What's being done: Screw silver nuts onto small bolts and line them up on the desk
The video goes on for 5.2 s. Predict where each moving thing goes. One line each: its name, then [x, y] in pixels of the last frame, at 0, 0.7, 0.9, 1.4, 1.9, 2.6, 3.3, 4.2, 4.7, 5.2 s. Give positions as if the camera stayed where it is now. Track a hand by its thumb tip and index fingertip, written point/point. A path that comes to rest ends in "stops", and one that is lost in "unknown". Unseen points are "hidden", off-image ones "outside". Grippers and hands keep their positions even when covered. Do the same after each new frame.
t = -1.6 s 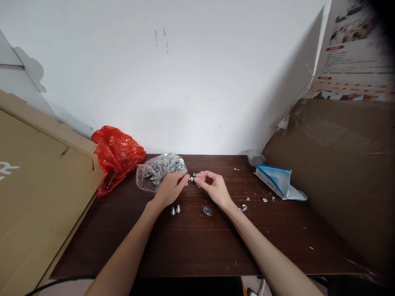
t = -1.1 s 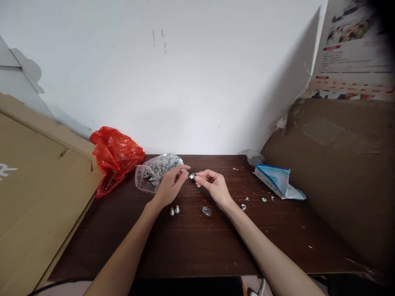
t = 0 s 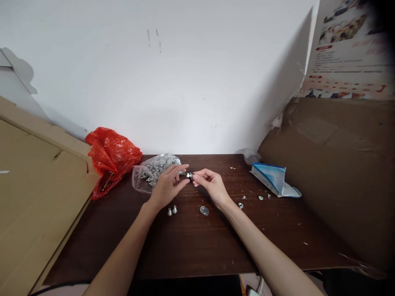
left hand: [187, 179]/[189, 168] [187, 177]/[189, 179] [185, 175]/[186, 185] [187, 174]/[187, 186] [187, 174]/[189, 174] [191, 181]/[192, 178] [182, 172]/[183, 185] [191, 181]/[192, 179] [192, 185]/[194, 183] [191, 184]/[193, 179]
right hand: [194, 177]/[194, 176] [192, 179]/[193, 176] [191, 181]/[192, 177] [191, 183]/[193, 180] [195, 178]/[196, 175] [194, 180]/[195, 176] [192, 180]/[195, 177] [194, 182]/[195, 176] [192, 185]/[191, 179] [193, 181]/[192, 177]

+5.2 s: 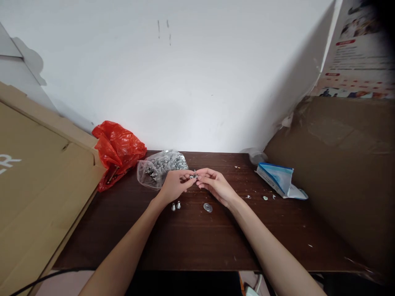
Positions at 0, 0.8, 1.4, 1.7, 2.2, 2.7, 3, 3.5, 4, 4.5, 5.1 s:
small silver bolt: [194, 177] hidden hidden [206, 188] [188, 198] [183, 203] stops
large flat silver washer: [196, 177] [209, 201] [207, 204] stops
thin silver nut: hidden hidden hidden hidden [192, 174] [189, 176] [193, 181] [202, 181] [225, 192] [231, 193] hidden
small silver bolt with nut: hidden hidden hidden hidden [219, 180] [219, 180] [219, 180] [219, 180] [219, 180] [219, 178] [200, 176]
left hand: [196, 180]/[197, 175] [195, 181]/[193, 180] [196, 185]/[197, 184] [194, 180]/[195, 179] [190, 175]/[194, 175] [189, 177]/[193, 174] [195, 182]/[194, 178] [198, 184]/[200, 177] [191, 176]/[195, 176] [189, 174]/[193, 174] [196, 179]/[198, 176]
right hand: [198, 177]/[197, 173] [207, 197]/[209, 200] [208, 197]/[206, 194] [205, 192]/[202, 190] [190, 197]/[186, 193] [190, 194]/[185, 192] [196, 186]/[191, 182] [204, 182]/[201, 182] [224, 188]/[222, 192] [219, 178]/[221, 177] [204, 179]/[203, 174]

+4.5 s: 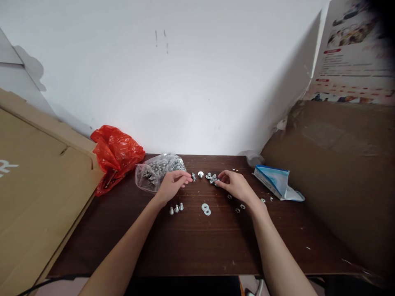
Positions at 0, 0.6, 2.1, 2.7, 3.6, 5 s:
small silver bolt with nut: [217, 182] [198, 179] [195, 180] stops
left hand: [187, 178]/[191, 178] [194, 183]/[196, 180] [193, 183]/[194, 184] [192, 182]/[194, 181] stops
right hand: [217, 181]/[219, 180] [202, 182]/[201, 177] [197, 181]/[197, 179] [197, 183]/[198, 182] [199, 178]/[198, 186] [198, 181]/[197, 180]

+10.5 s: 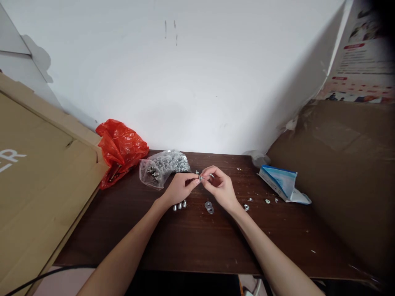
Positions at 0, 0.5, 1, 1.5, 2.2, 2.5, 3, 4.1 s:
small silver bolt with nut: [201, 178] [202, 180] [201, 182] [199, 178] [199, 180] [197, 177] [198, 179] [192, 188]
large flat silver washer: [201, 178] [202, 181] [201, 183] [199, 178] [200, 180] [199, 176] [199, 179] [204, 208]
left hand: [200, 180]/[200, 187] [202, 182]/[201, 189] [199, 181]/[199, 188] [198, 177]/[194, 188] [199, 178]/[197, 186] [196, 175]/[197, 183] [198, 177]/[197, 184] [193, 187]/[197, 185]
right hand: [203, 179]/[204, 178] [203, 174]/[203, 173] [200, 177]/[201, 182] [200, 177]/[197, 175] [201, 176]/[201, 180] [201, 177]/[201, 173] [200, 178]/[198, 176] [209, 190]/[211, 194]

